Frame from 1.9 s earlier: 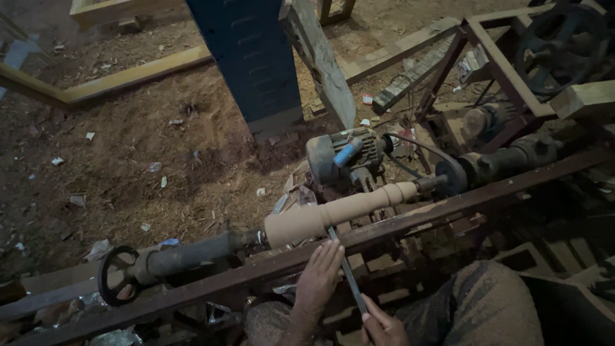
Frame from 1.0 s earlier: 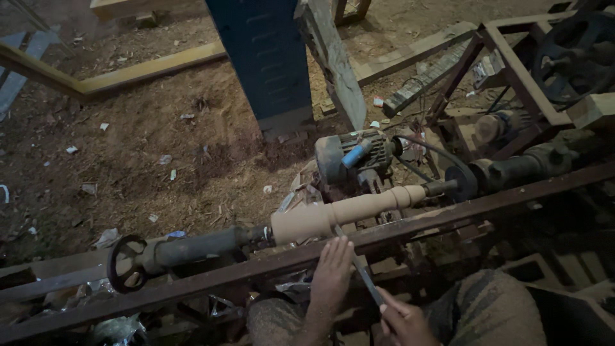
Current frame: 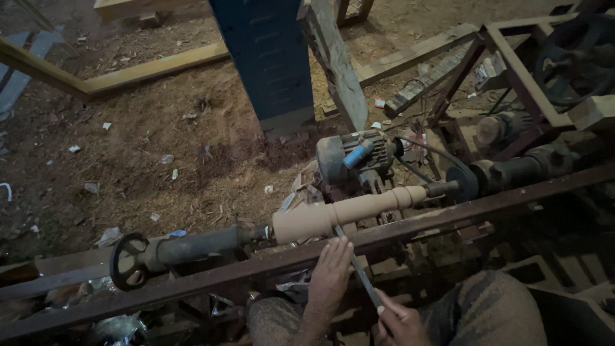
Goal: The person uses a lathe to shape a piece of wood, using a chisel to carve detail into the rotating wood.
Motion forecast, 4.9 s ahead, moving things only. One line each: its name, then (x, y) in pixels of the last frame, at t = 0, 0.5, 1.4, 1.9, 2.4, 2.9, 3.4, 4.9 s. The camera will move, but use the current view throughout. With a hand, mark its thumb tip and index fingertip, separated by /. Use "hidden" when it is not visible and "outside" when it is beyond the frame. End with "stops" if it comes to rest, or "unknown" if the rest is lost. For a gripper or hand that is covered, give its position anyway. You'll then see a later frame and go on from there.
left hand: (350, 268)/(348, 243) (354, 268)/(349, 242) (345, 266)/(350, 244) (340, 267)/(347, 244) (343, 265)/(349, 242) (346, 264)/(349, 242) (338, 268)/(347, 243) (352, 266)/(353, 242)
right hand: (381, 306)/(376, 293) (388, 306)/(382, 291) (373, 304)/(372, 291) (367, 309)/(367, 292) (365, 304)/(365, 288) (374, 304)/(372, 289) (362, 304)/(363, 291) (381, 301)/(378, 287)

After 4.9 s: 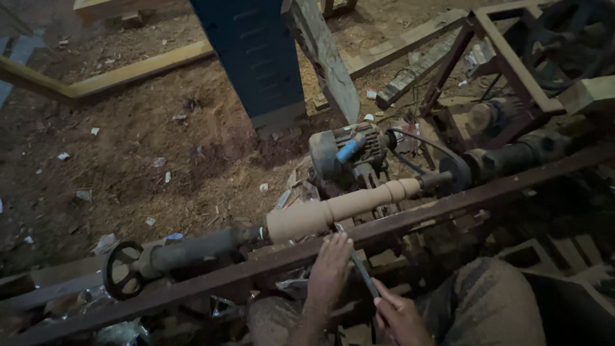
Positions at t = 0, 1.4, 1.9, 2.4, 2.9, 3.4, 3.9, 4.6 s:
long metal chisel: (366, 278) (364, 278) (349, 279) (358, 283) (351, 280) (344, 278) (348, 279) (359, 276)
left hand: (349, 264)/(349, 240) (348, 264)/(348, 240) (334, 263)/(345, 240) (347, 277)/(350, 248) (337, 267)/(343, 245) (331, 264)/(338, 242) (332, 265)/(340, 243) (338, 261)/(340, 241)
right hand: (379, 298)/(376, 284) (375, 299)/(372, 285) (353, 306)/(356, 291) (369, 305)/(363, 296) (357, 305)/(358, 288) (349, 302)/(352, 290) (356, 303)/(356, 287) (371, 294)/(369, 283)

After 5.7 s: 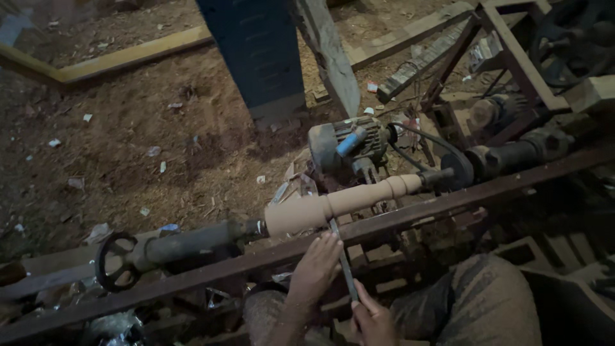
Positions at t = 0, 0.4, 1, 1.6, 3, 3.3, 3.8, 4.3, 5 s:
long metal chisel: (348, 276) (344, 275) (350, 274) (353, 272) (357, 272) (359, 270) (363, 269) (367, 267) (366, 265)
left hand: (337, 270)/(339, 241) (333, 267)/(338, 240) (339, 265)/(337, 240) (341, 268)/(337, 240) (342, 266)/(336, 239) (343, 263)/(337, 238) (347, 263)/(339, 238) stops
right hand: (356, 302)/(356, 286) (350, 303)/(350, 287) (359, 293)/(358, 283) (364, 292)/(364, 281) (370, 292)/(366, 276) (375, 292)/(370, 273) (377, 287)/(372, 269) (383, 283)/(375, 265) (384, 280)/(376, 264)

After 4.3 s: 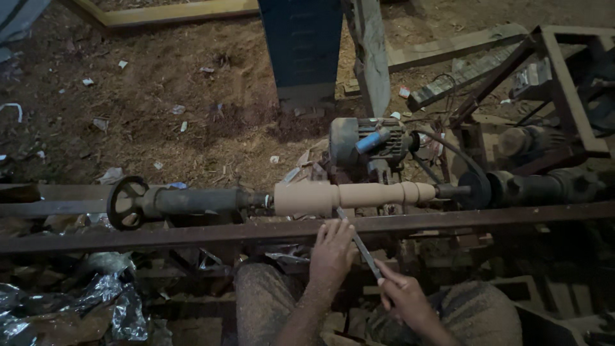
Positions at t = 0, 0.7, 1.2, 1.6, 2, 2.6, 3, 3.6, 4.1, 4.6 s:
long metal chisel: (370, 261) (370, 260) (369, 258) (370, 258) (360, 271) (352, 262) (355, 262) (346, 260) (336, 259) (333, 258)
left hand: (353, 252)/(351, 227) (355, 253)/(348, 227) (355, 251)/(349, 225) (354, 252)/(348, 225) (350, 256)/(355, 232) (343, 249)/(352, 225) (344, 250)/(351, 225) (341, 246)/(348, 223) (329, 248)/(346, 226) (328, 241)/(345, 223)
right hand: (383, 280)/(378, 262) (384, 278)/(379, 261) (383, 277)/(376, 258) (382, 277)/(377, 258) (366, 283)/(364, 272) (355, 279)/(358, 264) (359, 280)/(361, 261) (349, 278)/(353, 260) (331, 278)/(323, 273) (327, 273)/(316, 280)

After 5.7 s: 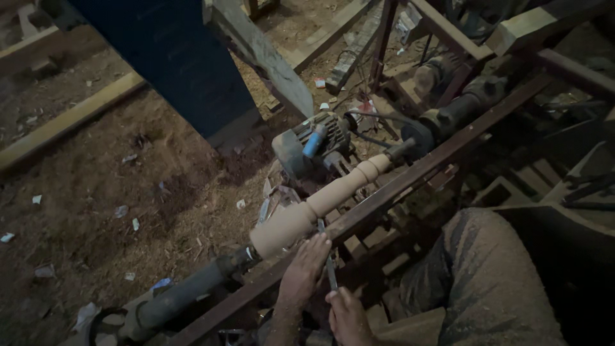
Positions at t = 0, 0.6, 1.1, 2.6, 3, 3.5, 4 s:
long metal chisel: (332, 275) (347, 269) (351, 271) (351, 266) (353, 264) stops
left hand: (322, 267)/(327, 240) (335, 271)/(329, 241) (338, 272)/(329, 242) (341, 269)/(328, 239) (343, 265)/(327, 238) stops
right hand: (332, 287)/(325, 299) (357, 286)/(358, 272) (364, 287)/(358, 270) (366, 281)/(361, 267) (369, 278)/(364, 266) (373, 275)/(367, 263) (370, 273)/(365, 261)

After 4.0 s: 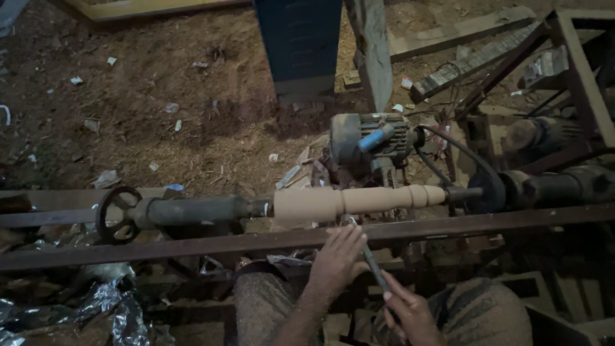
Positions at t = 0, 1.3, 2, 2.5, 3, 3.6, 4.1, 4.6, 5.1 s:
long metal chisel: (376, 270) (359, 276) (350, 275) (350, 272) (354, 270) (361, 267) (365, 267) (374, 263) (375, 260)
left hand: (367, 269)/(363, 236) (350, 262)/(361, 237) (345, 255)/(362, 238) (345, 255)/(360, 237) (343, 250)/(357, 232) (346, 251)/(357, 232) (349, 251)/(355, 230) (353, 250)/(355, 229) (355, 250)/(355, 227)
right hand: (386, 290)/(384, 275) (365, 297)/(365, 279) (349, 292)/(350, 276) (348, 295)/(351, 279) (356, 295)/(359, 276) (365, 291)/(365, 271) (374, 287)/(369, 267) (387, 279)/(378, 259) (390, 277)/(383, 259)

